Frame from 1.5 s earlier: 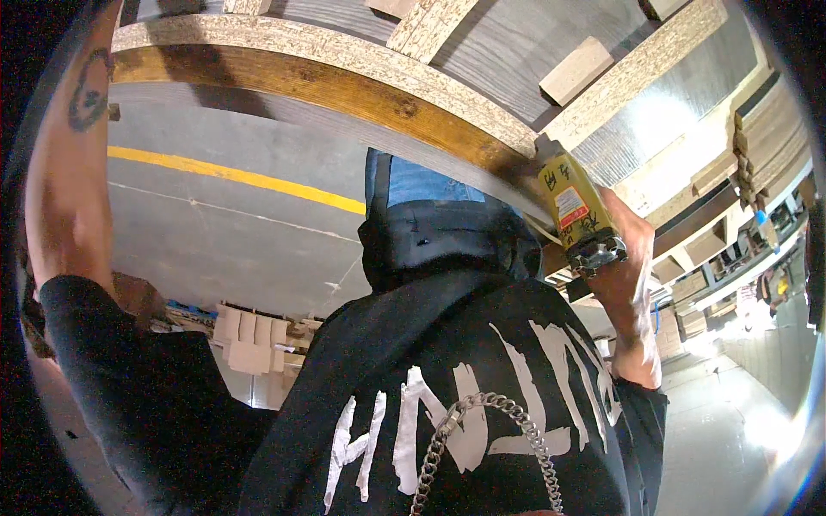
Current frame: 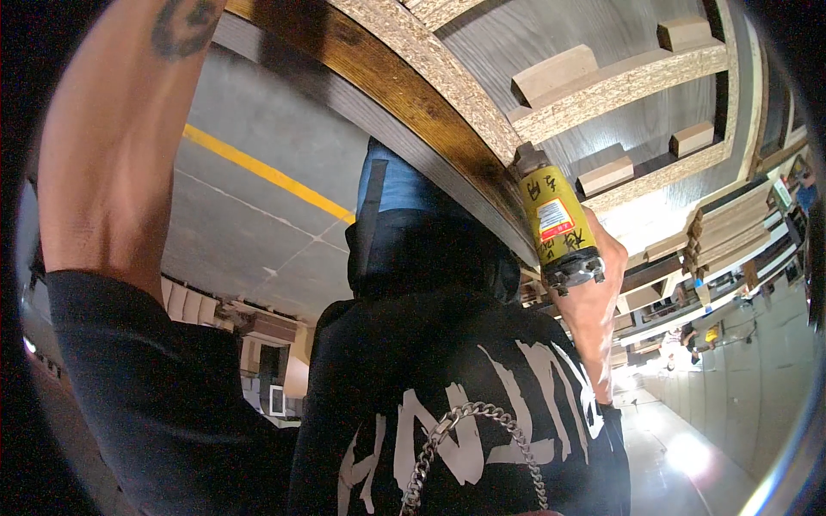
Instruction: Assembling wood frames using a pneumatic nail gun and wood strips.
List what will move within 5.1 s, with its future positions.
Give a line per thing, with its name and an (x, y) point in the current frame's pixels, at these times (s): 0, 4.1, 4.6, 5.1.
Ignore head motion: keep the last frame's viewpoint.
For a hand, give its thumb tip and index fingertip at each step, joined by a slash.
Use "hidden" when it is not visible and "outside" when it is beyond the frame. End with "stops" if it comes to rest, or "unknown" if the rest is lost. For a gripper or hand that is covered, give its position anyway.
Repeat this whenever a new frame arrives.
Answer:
yellow pneumatic nail gun: (555, 219) (489, 108) (515, 117) (429, 59)
right hand: (548, 239)/(560, 200) (462, 161)/(485, 86) (495, 171)/(520, 139) (418, 108)/(435, 57)

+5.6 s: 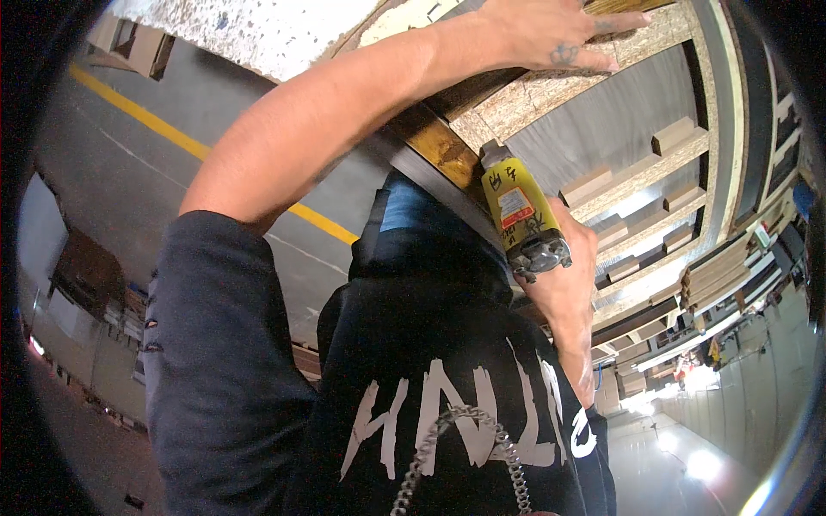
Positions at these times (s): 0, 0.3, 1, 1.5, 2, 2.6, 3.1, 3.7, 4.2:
yellow pneumatic nail gun: (519, 210) (521, 208) (528, 205) (538, 199) (538, 198) (522, 188) (663, 245) (722, 112) (725, 99)
left hand: (619, 70)/(649, 13) (619, 65)/(641, 13) (615, 60)/(637, 9) (622, 66)/(642, 13) (625, 65)/(643, 10) (623, 65)/(643, 14) (645, 68)/outside (658, 57)/outside (655, 63)/outside
right hand: (517, 233)/(528, 209) (519, 230)/(533, 215) (531, 231)/(541, 205) (526, 241)/(538, 185) (522, 239)/(533, 184) (524, 229)/(529, 189) (641, 268)/(656, 237) (716, 138)/(718, 109) (721, 118)/(723, 92)

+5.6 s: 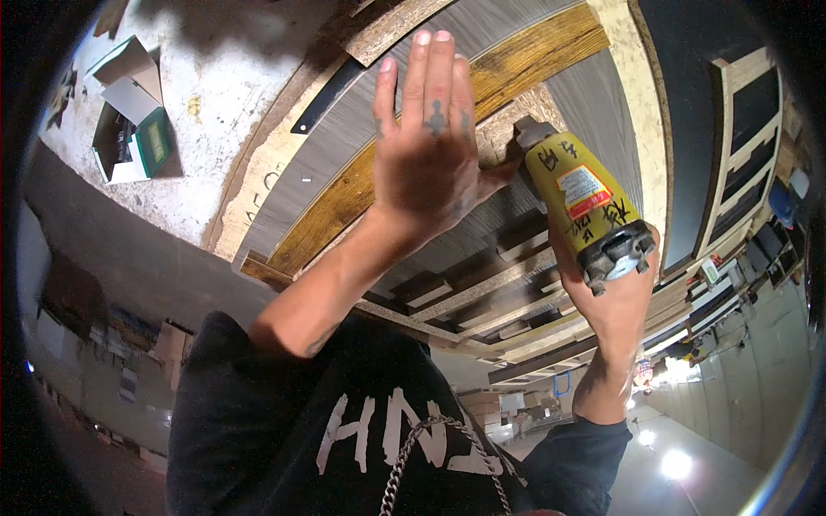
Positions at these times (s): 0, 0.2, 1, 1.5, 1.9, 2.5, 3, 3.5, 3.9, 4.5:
yellow pneumatic nail gun: (581, 197) (568, 193) (585, 286) (574, 279) (580, 286) (590, 292) (587, 281) (558, 334) (584, 327) (597, 300)
left hand: (511, 166)/(453, 61) (506, 164)/(451, 61) (482, 139)/(443, 45) (477, 133)/(445, 49) (476, 133)/(447, 49) (477, 135)/(439, 39) (483, 132)/(417, 33) (531, 206)/(563, 162) (568, 220)/(590, 179) (563, 221)/(599, 199)
right hand: (553, 242)/(575, 205) (548, 252)/(576, 207) (574, 301)/(595, 270) (565, 300)/(587, 272) (571, 300)/(593, 272) (577, 308)/(600, 275) (574, 296)/(591, 279) (544, 343)/(554, 335) (572, 333)/(585, 324) (583, 319)/(608, 297)

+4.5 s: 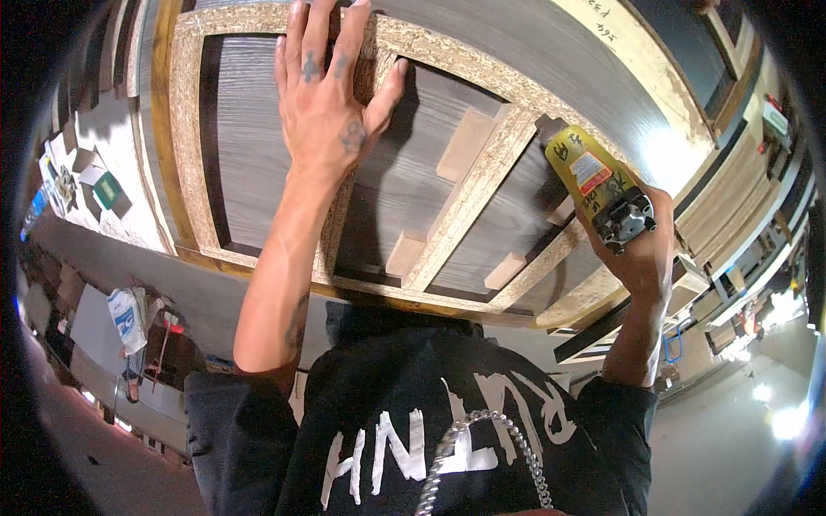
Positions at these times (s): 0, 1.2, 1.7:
yellow pneumatic nail gun: (594, 181) (577, 171) (659, 263)
right hand: (583, 223)/(610, 169) (569, 228)/(595, 170) (636, 266)/(652, 255)

